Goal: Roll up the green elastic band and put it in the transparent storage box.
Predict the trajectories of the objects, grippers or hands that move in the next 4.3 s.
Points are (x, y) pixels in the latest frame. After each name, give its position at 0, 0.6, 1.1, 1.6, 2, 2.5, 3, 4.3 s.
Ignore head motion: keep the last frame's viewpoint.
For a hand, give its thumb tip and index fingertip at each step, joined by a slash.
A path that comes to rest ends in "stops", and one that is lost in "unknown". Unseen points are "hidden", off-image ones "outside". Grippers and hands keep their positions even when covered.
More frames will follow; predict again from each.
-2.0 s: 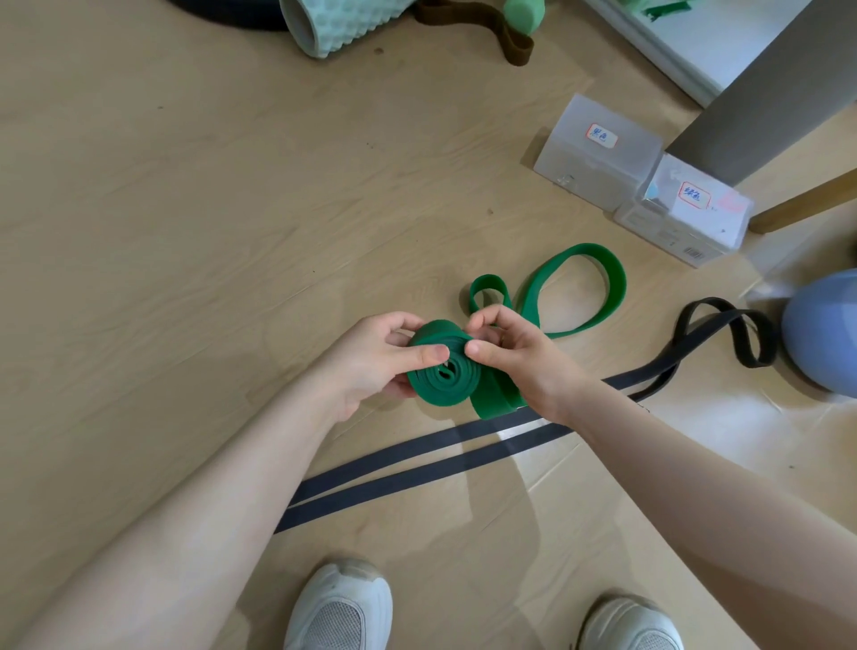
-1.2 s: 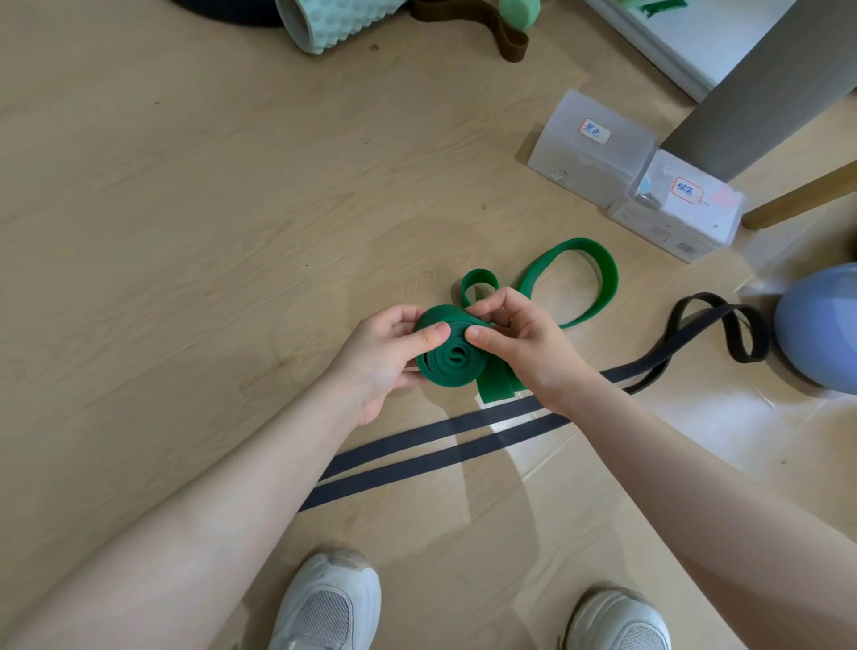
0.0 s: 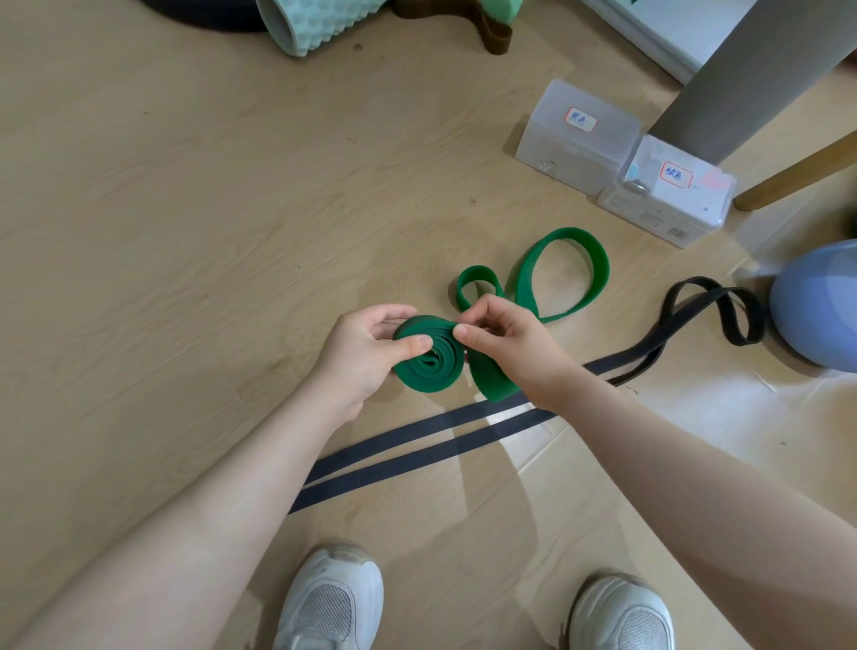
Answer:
green elastic band: (434, 354) (436, 350) (461, 358) (498, 159) outside (487, 93) (401, 225) (352, 228)
left hand: (428, 338)/(422, 308) (420, 328)/(409, 321) (458, 348)/(440, 331) (478, 132)/(456, 113) outside (472, 59)/(448, 63) (386, 212)/(369, 212) (329, 225)/(307, 225)
right hand: (453, 331)/(459, 332) (440, 331)/(420, 309) (460, 341)/(475, 321) (539, 227)/(555, 209) (646, 103)/(635, 55) (612, 151)/(640, 94) (575, 302)/(585, 293) (659, 314)/(650, 329)

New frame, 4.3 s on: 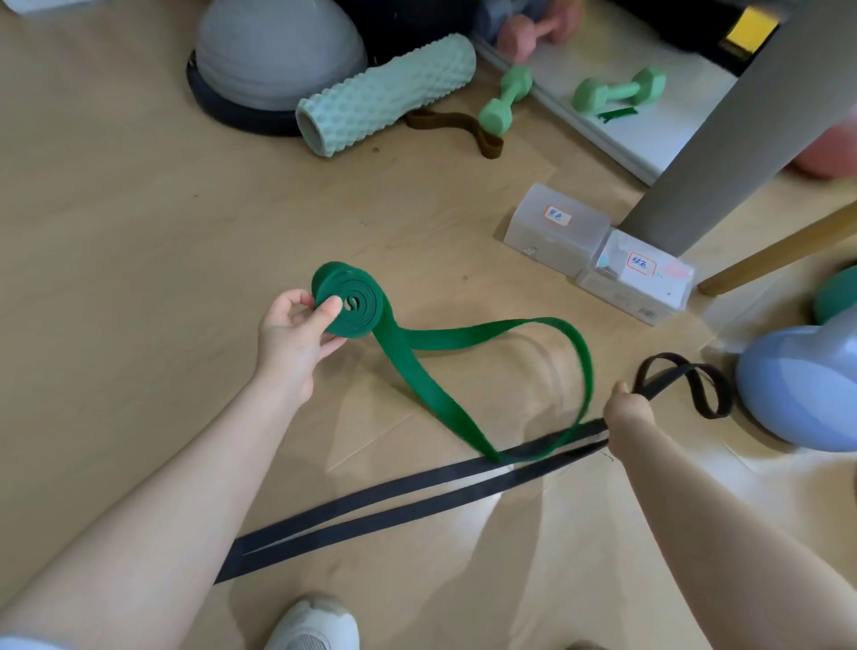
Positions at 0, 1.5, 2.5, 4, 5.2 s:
green elastic band: (354, 303) (379, 340) (426, 363) (418, 374) (416, 382)
left hand: (335, 300)/(318, 300) (362, 329)/(348, 317) (417, 361)/(409, 342) (399, 372)/(401, 360) (390, 362)/(389, 353)
right hand: (622, 385)/(618, 398) (393, 338)/(396, 316) (441, 359)/(440, 334) (434, 359)/(432, 341) (431, 365)/(422, 338)

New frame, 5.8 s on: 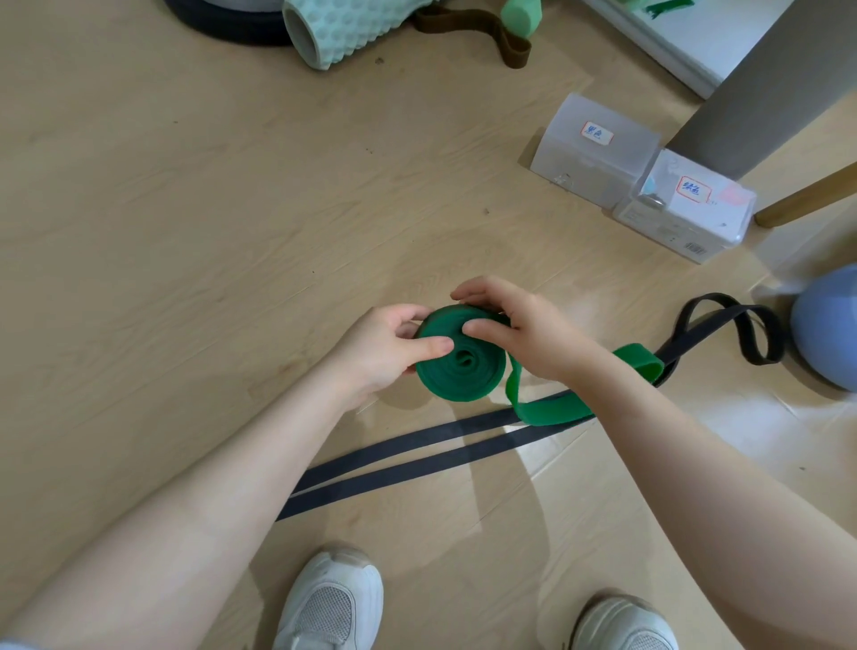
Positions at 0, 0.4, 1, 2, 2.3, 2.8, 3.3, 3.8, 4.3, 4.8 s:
green elastic band: (462, 355) (439, 387) (437, 348) (454, 374) (465, 370) (451, 344) (455, 403) (446, 376) (444, 366) (444, 359)
left hand: (452, 342)/(451, 317) (439, 374)/(439, 336) (421, 334)/(420, 307) (458, 356)/(451, 324) (454, 349)/(448, 330) (426, 325)/(415, 313) (462, 388)/(454, 352) (431, 348)/(423, 330) (424, 338)/(411, 318) (418, 341)/(406, 332)
right hand: (464, 321)/(448, 298) (466, 338)/(463, 326) (458, 319)/(450, 310) (458, 354)/(447, 314) (463, 354)/(476, 326) (470, 321)/(472, 312) (450, 380)/(464, 352) (478, 366)/(480, 340) (488, 333)/(479, 331) (465, 328)/(460, 320)

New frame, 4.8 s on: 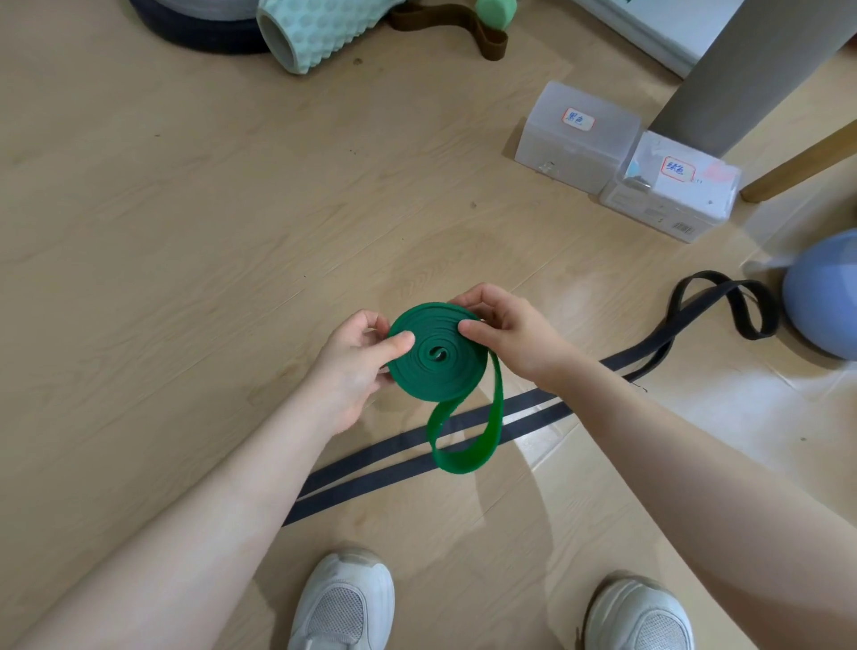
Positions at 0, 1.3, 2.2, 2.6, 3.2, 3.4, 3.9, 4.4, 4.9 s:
green elastic band: (438, 352) (449, 320) (451, 360) (464, 383) (454, 347) (452, 340) (457, 346) (463, 350) (519, 264)
left hand: (412, 336)/(399, 329) (417, 300)/(409, 292) (428, 327)/(418, 317) (451, 361)/(430, 347) (431, 317)/(419, 303) (426, 315)/(417, 297) (429, 328)/(419, 314) (431, 317)/(439, 311) (500, 267)/(502, 202)
right hand: (458, 321)/(452, 313) (482, 306)/(491, 294) (460, 337)/(457, 307) (463, 353)/(465, 333) (479, 333)/(473, 299) (483, 314)/(493, 301) (481, 323)/(472, 298) (482, 319)/(469, 296) (554, 232)/(541, 210)

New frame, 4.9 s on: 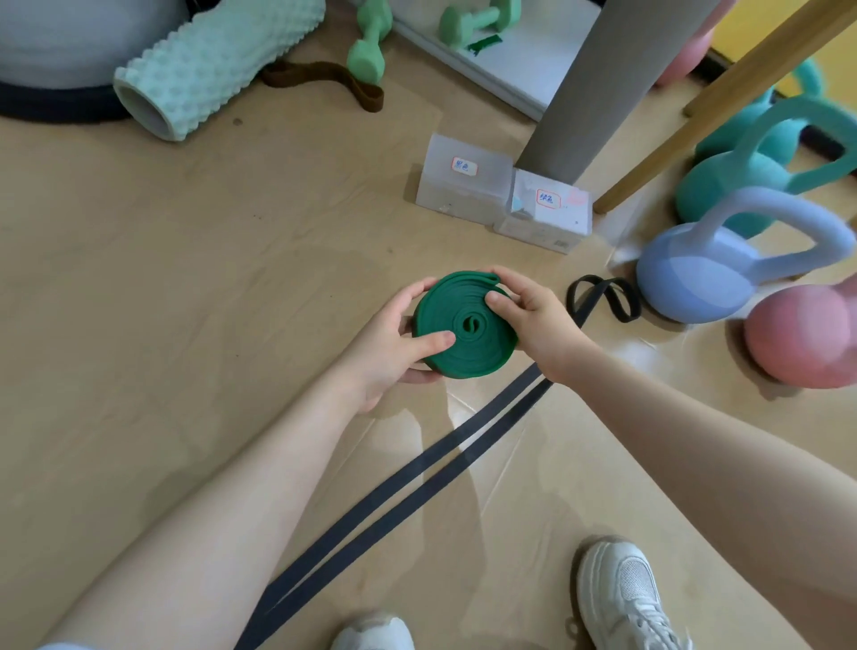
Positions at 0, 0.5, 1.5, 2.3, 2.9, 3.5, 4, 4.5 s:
green elastic band: (466, 324) (524, 239) (537, 232) (529, 221) (542, 211) (546, 224) (546, 235) (544, 244)
transparent storage box with white paper-lined lid: (545, 210) (545, 210) (545, 210) (547, 214) (550, 237) (561, 216) (551, 219) (551, 219)
left hand: (454, 331)/(443, 278) (502, 245)/(488, 207) (527, 235)/(512, 203) (514, 230)/(509, 190) (529, 218)/(522, 185) (535, 225)/(534, 195) (537, 236)/(542, 212) (537, 238)/(531, 220)
right hand: (487, 291)/(471, 274) (544, 225)/(534, 205) (572, 225)/(562, 223) (546, 231)/(547, 220) (563, 206)/(559, 209) (607, 158)/(600, 157) (563, 212)/(553, 204) (540, 274)/(550, 227)

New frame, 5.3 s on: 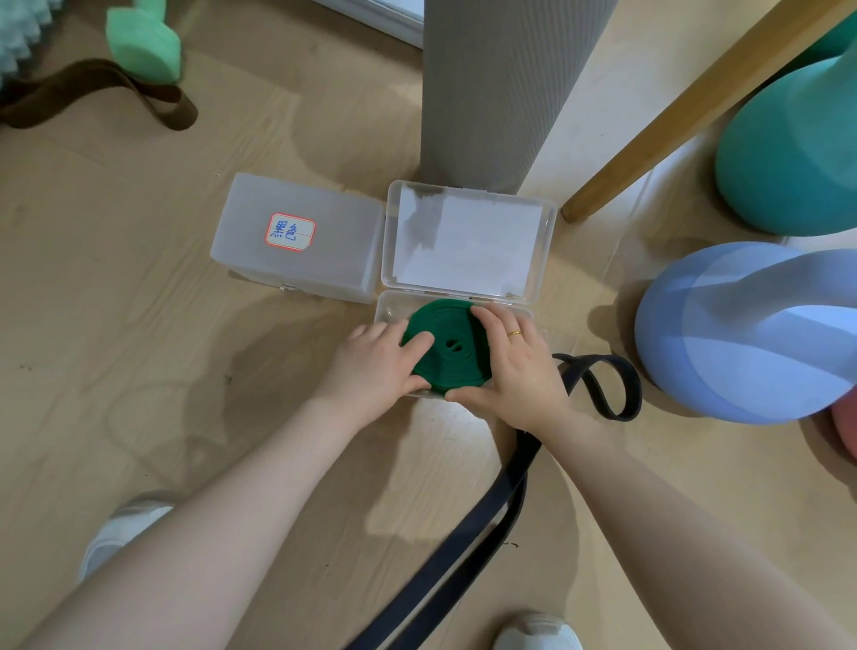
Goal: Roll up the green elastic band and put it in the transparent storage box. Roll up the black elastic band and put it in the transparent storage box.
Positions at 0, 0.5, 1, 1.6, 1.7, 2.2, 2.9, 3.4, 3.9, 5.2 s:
transparent storage box with white paper-lined lid: (459, 302) (459, 302) (459, 302) (460, 310) (459, 309) (454, 354) (462, 281) (467, 244) stops
black elastic band: (477, 532) (477, 532) (477, 532) (477, 532) (477, 532) (477, 532) (477, 532) (477, 532) (477, 532) (481, 223)
left hand: (406, 403)/(402, 358) (422, 362)/(432, 286) (411, 347)/(424, 283) (383, 300)/(374, 286) (357, 290)/(377, 297) (384, 358)/(373, 351) (409, 302)/(397, 297) (419, 269)/(404, 270) (494, 407)/(487, 395) (406, 184)/(383, 119)
right hand: (439, 391)/(473, 314) (475, 351)/(473, 318) (468, 339)/(470, 293) (543, 251)/(544, 244) (573, 243)/(527, 242) (500, 381)/(510, 383) (457, 312)/(454, 316) (474, 278)/(468, 283) (565, 477)/(520, 409) (563, 321)/(556, 309)

